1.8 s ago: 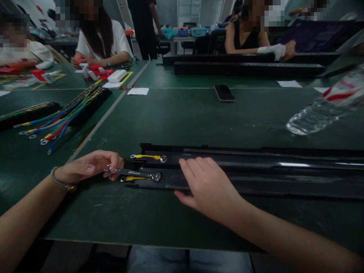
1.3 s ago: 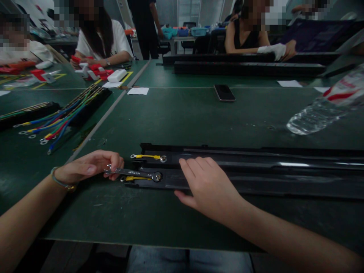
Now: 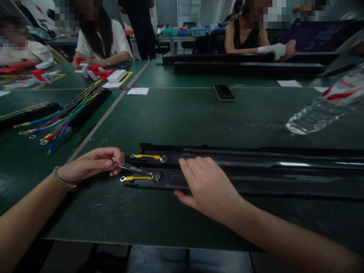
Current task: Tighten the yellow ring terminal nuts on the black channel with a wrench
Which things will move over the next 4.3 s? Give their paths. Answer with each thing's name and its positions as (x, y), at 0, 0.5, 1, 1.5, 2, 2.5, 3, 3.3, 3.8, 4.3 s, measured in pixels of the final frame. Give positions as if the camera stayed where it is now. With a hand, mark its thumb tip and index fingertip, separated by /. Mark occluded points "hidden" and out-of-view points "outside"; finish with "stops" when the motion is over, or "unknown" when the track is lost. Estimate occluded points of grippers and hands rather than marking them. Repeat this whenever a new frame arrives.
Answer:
silver ratcheting combination wrench: (136, 169) (136, 168) (130, 178) (133, 173) (136, 168) (130, 179) (131, 177) (137, 169) (135, 170) (130, 179)
left hand: (113, 162)/(117, 164) (114, 160)/(120, 160) (98, 184)/(103, 181) (105, 170)/(108, 171) (111, 160)/(115, 161) (98, 185)/(100, 180) (100, 180)/(102, 178) (114, 162)/(115, 161) (110, 166)/(110, 166) (93, 181)/(100, 181)

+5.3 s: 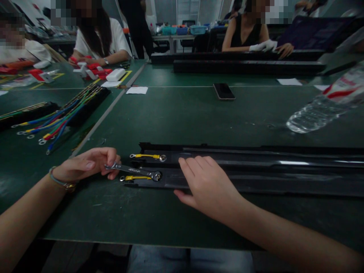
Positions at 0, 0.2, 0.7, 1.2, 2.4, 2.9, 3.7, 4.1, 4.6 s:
silver ratcheting combination wrench: (133, 171) (131, 175) (130, 178) (132, 173) (129, 180) (133, 173) (132, 172) (130, 177) (132, 172)
left hand: (93, 167)/(108, 166) (91, 171)/(103, 174) (87, 177)/(99, 181) (98, 166)/(106, 170) (88, 183)/(99, 186) (100, 165)/(106, 172) (96, 167)/(107, 170) (89, 177)/(101, 181) (92, 169)/(106, 171)

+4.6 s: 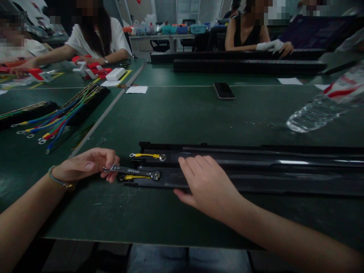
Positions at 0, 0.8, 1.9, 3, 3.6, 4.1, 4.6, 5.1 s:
silver ratcheting combination wrench: (132, 171) (133, 170) (132, 174) (131, 173) (130, 178) (136, 167) (134, 170) (130, 179)
left hand: (92, 168)/(105, 171) (103, 163)/(110, 167) (89, 173)/(107, 174) (104, 172)/(107, 174) (99, 180)/(105, 182) (112, 158)/(115, 162) (101, 165)/(103, 173) (86, 184)/(97, 190)

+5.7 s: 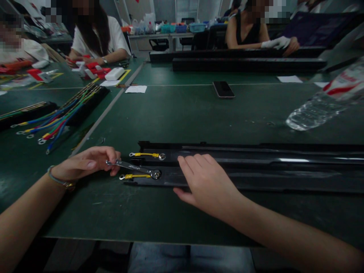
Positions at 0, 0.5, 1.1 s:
silver ratcheting combination wrench: (134, 168) (135, 166) (129, 177)
left hand: (94, 166)/(110, 165) (95, 165)/(116, 160) (84, 182)/(101, 185)

